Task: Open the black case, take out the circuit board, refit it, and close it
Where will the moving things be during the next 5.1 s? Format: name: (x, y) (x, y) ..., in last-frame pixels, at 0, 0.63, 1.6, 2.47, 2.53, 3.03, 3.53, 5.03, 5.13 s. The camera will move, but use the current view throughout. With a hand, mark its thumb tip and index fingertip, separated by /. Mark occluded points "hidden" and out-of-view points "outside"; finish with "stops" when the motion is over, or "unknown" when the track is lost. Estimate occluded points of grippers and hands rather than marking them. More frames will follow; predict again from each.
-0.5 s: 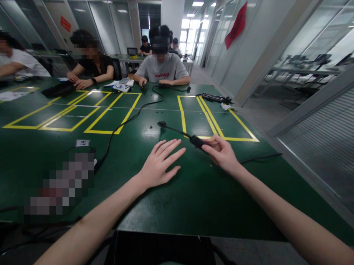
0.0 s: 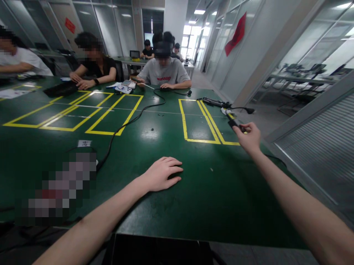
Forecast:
black plastic case base: (237, 127) (234, 135) (232, 136) (236, 136) (236, 136) (236, 135) (236, 139) (179, 186) (178, 188)
black plastic case lid: (237, 124) (234, 133) (235, 132) (235, 132) (235, 132) (236, 132) (234, 133) (178, 165) (177, 165)
green circuit board with power cord: hidden hidden (233, 135) (238, 135) (238, 135) (238, 135) (240, 136) (180, 177) (178, 176)
left hand: (180, 179)/(184, 173) (179, 179)/(184, 173) (180, 180)/(184, 174) (179, 180)/(184, 174) (179, 180)/(184, 174) (179, 181)/(184, 174) (179, 180)/(184, 174) (178, 189)/(179, 172) (178, 184)/(177, 173)
right hand: (234, 126)/(243, 129) (228, 135)/(233, 135) (240, 132)/(237, 132) (231, 136)/(233, 135) (230, 137)/(233, 135) (233, 134)/(241, 128) (233, 136)/(238, 135) (180, 178)/(179, 177) (178, 179)/(177, 177)

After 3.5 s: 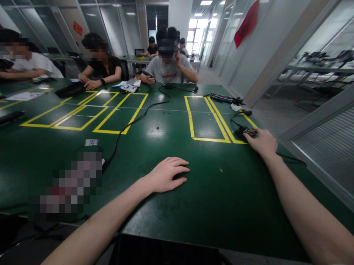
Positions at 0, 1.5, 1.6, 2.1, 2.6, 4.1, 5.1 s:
black plastic case base: (247, 136) (185, 187) (184, 188) (182, 186) (182, 186) (183, 175) (183, 173)
black plastic case lid: (245, 130) (184, 164) (183, 164) (183, 160) (182, 160) (182, 157) (182, 157)
green circuit board with power cord: (252, 133) (186, 177) (185, 175) (184, 174) (183, 171) stops
left hand: (186, 180)/(191, 173) (185, 188)/(185, 172) (184, 184)/(183, 173) (185, 181)/(188, 164) (183, 176)/(185, 162) (173, 170)/(172, 171) (172, 167)/(174, 165)
right hand: (243, 134)/(249, 132) (186, 178)/(185, 177) (185, 179)/(183, 177) (186, 181)/(180, 174) (186, 176)/(178, 169) (195, 172)/(195, 175) (193, 166)/(194, 169)

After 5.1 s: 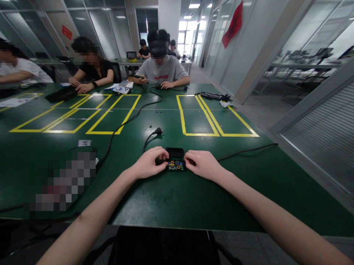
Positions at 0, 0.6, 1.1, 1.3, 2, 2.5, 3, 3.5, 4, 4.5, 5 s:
black plastic case base: (176, 168) (176, 169) (176, 169) (176, 169) (177, 169) (177, 168) (182, 166) (180, 161) (185, 164) (182, 163) (183, 162)
black plastic case lid: (175, 153) (176, 155) (177, 157) (177, 157) (177, 164) (177, 165) (182, 162) (181, 158) (185, 160) (182, 160) (183, 159)
left hand: (166, 163)/(167, 161) (167, 164)/(169, 155) (166, 164)/(172, 155) (166, 164)/(172, 156) (169, 172)/(171, 163) (176, 171)/(175, 165) (175, 169)/(177, 158) (178, 163)/(180, 155) (176, 165)/(185, 153) (177, 165)/(179, 155) (176, 164)/(181, 152)
right hand: (186, 161)/(187, 164) (184, 158)/(183, 153) (185, 160)/(185, 157) (185, 159)/(183, 157) (181, 175)/(178, 164) (178, 171)/(176, 164) (180, 167)/(176, 159) (180, 164)/(177, 160) (185, 151)/(183, 158) (181, 165)/(179, 161) (182, 163)/(189, 161)

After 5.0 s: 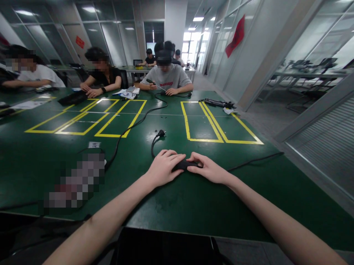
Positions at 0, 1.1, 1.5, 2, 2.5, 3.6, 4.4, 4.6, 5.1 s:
black plastic case base: (187, 166) (234, 140) (236, 140) (237, 142) (240, 142) (238, 142) (236, 144) (235, 144) (174, 177)
black plastic case lid: (187, 163) (235, 138) (236, 137) (241, 137) (242, 137) (242, 137) (236, 139) (235, 139) (178, 159)
green circuit board with power cord: hidden hidden hidden (240, 141) (244, 140) (239, 140) (239, 141) (238, 142) (178, 172)
left hand: (181, 168)/(186, 156) (179, 170)/(181, 166) (178, 169)/(180, 166) (178, 170)/(181, 166) (179, 171)/(181, 166) (178, 171)/(181, 167) (179, 171)/(181, 167) (179, 171)/(182, 167) (186, 179)/(182, 165)
right hand: (186, 168)/(193, 166) (230, 142)/(236, 140) (234, 140)/(237, 138) (241, 137)/(250, 134) (235, 140)/(241, 136) (235, 143)/(246, 140) unknown

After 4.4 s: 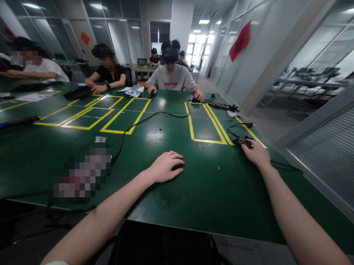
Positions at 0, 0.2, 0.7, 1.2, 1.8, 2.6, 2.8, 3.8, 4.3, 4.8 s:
black plastic case base: (239, 146) (239, 146) (181, 174) (189, 176) stops
black plastic case lid: (239, 141) (238, 142) (182, 158) (184, 158) (181, 158) (184, 153) (183, 153) stops
green circuit board with power cord: (241, 144) (241, 145) (182, 170) (185, 171) (186, 168) (181, 163) (182, 163) (182, 159) (183, 162) (186, 165)
left hand: (182, 170)/(184, 166) (182, 170)/(185, 166) (189, 178)/(186, 165) (183, 178)/(184, 167) (183, 177)/(178, 164) (182, 176)/(183, 157) (183, 172)/(184, 156) (174, 156)/(175, 157) (174, 160)/(174, 162) (173, 162)/(175, 163)

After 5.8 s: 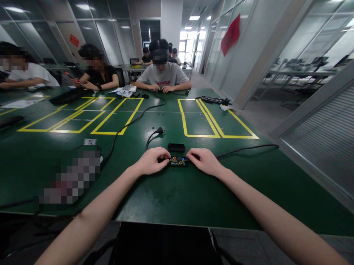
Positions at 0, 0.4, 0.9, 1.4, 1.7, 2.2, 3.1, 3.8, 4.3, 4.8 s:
black plastic case lid: (176, 148) (176, 148) (176, 147) (176, 150) (177, 149) (176, 150) (177, 150) (177, 152) (178, 158) (177, 159)
left hand: (167, 160)/(170, 161) (167, 159)/(167, 161) (174, 165)/(174, 150) (167, 152)/(172, 146) (168, 151)/(170, 144) (169, 151)/(170, 145) (168, 151)/(170, 144) (168, 153)/(171, 147) (168, 153)/(171, 153) (171, 156)/(174, 156)
right hand: (187, 155)/(190, 161) (187, 155)/(188, 158) (186, 153)/(178, 148) (185, 153)/(179, 150) (186, 152)/(182, 145) (185, 153)/(181, 145) (185, 153)/(181, 146) (186, 149)/(182, 149) (186, 150)/(184, 156) (184, 157)/(182, 158)

